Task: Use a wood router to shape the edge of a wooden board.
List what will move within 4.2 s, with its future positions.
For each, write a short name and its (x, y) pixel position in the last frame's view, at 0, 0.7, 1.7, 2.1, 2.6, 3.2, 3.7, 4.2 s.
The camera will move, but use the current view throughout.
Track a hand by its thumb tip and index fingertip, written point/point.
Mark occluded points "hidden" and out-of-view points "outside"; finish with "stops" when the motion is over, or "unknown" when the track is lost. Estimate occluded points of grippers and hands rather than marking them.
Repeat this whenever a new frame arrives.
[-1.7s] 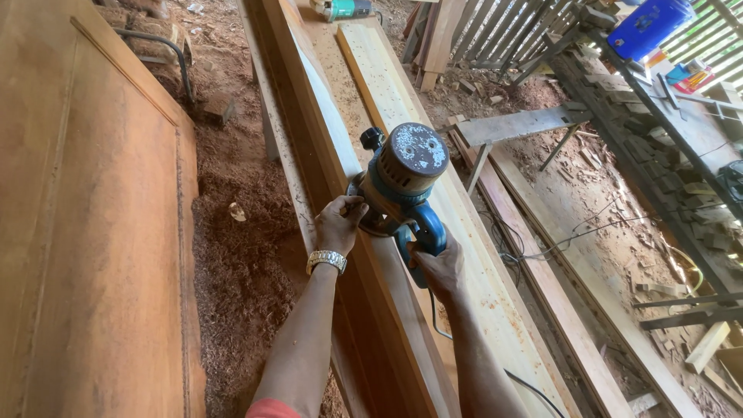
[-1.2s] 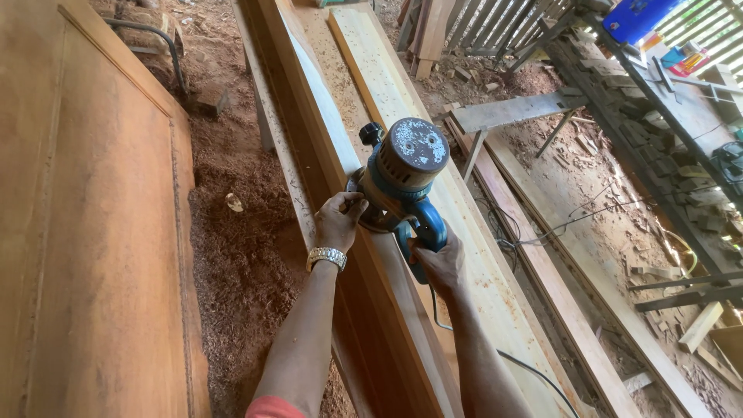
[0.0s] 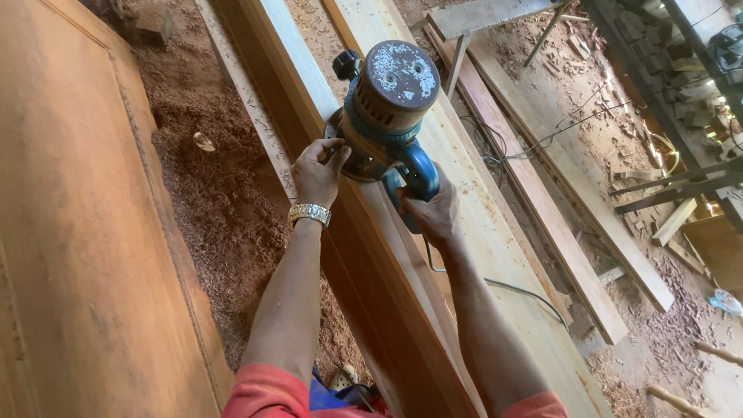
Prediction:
blue wood router: (385, 117) (386, 131) (390, 139) (391, 145) (392, 149) (409, 178) (417, 189) (416, 189)
left hand: (349, 146)/(339, 142) (352, 156)/(342, 152) (357, 165)/(346, 161) (359, 169)/(348, 165) (360, 175)/(351, 170) (369, 197)/(363, 191) (375, 207)/(370, 201) (375, 209)/(369, 203)
right hand: (400, 192)/(409, 167) (401, 202)/(408, 179) (403, 210)/(412, 187) (405, 215)/(413, 191) (407, 221)/(416, 196) (422, 251)/(431, 220) (429, 263)/(432, 254) (428, 263)/(432, 256)

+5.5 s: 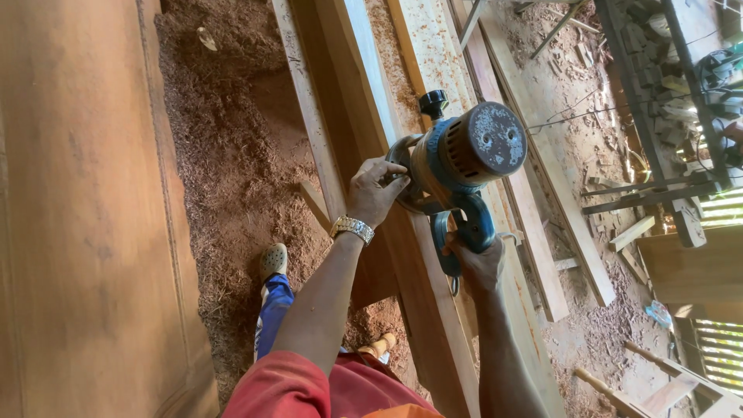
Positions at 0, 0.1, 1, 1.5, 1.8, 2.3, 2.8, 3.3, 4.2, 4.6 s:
right hand: (452, 238)/(457, 226) (451, 238)/(456, 227) (456, 247)/(459, 240) (460, 249)/(462, 243) (458, 245)/(460, 240) (458, 249)/(461, 232) (457, 248)/(461, 238) (457, 246)/(462, 237) (458, 235)/(463, 218) (458, 232)/(462, 217)

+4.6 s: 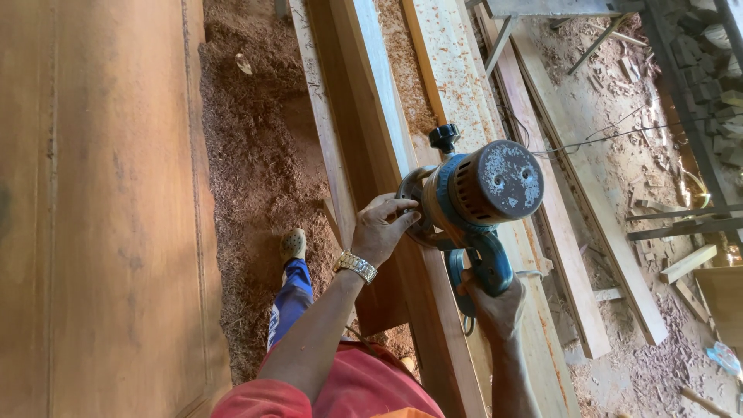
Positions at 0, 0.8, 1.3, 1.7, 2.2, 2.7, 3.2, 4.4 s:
blue wood router: (467, 199) (464, 192) (464, 190) (463, 190) (464, 189) (464, 188) (466, 186) (466, 181)
left hand: (418, 217)/(416, 203) (416, 211)/(413, 199) (417, 210)/(413, 197) (417, 210)/(413, 197) (416, 208)/(414, 196) (416, 206)/(413, 194) stops
right hand: (468, 274)/(473, 258) (466, 267)/(472, 261) (467, 264)/(473, 249) (468, 265)/(472, 251) (466, 263)/(472, 247) (467, 263)/(471, 246) (467, 260)/(474, 239) (468, 257)/(474, 241)

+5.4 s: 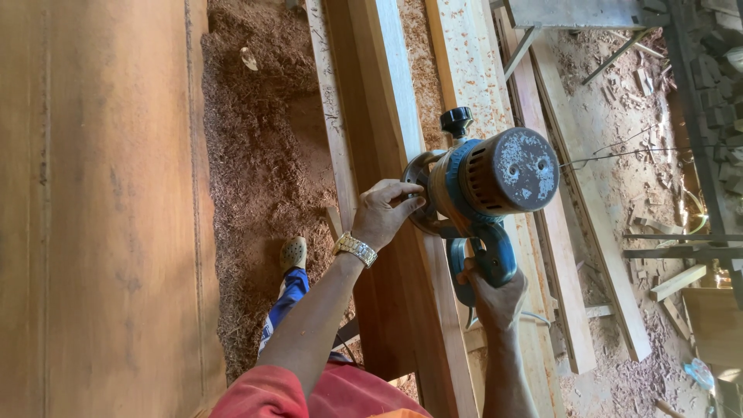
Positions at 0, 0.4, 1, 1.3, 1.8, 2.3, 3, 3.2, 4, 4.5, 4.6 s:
blue wood router: (475, 186) (473, 184) (475, 181) (474, 177) (475, 172) (474, 167) (473, 163) (472, 162) (472, 158) (471, 153) (470, 152)
left hand: (423, 202)/(422, 189) (423, 200)/(420, 188) (423, 198)/(420, 186) (423, 194)/(419, 182) (421, 189)/(419, 177) (419, 185)/(417, 173) (419, 181)/(416, 169) (419, 180)/(416, 168) (418, 177)/(415, 165) stops
right hand: (468, 263)/(476, 251) (469, 261)/(477, 249) (470, 259)/(476, 244) (469, 256)/(477, 242) (468, 251)/(474, 244) (467, 247)/(471, 241) (467, 242)/(471, 236) (467, 241)/(471, 236) (467, 237)/(471, 233) stops

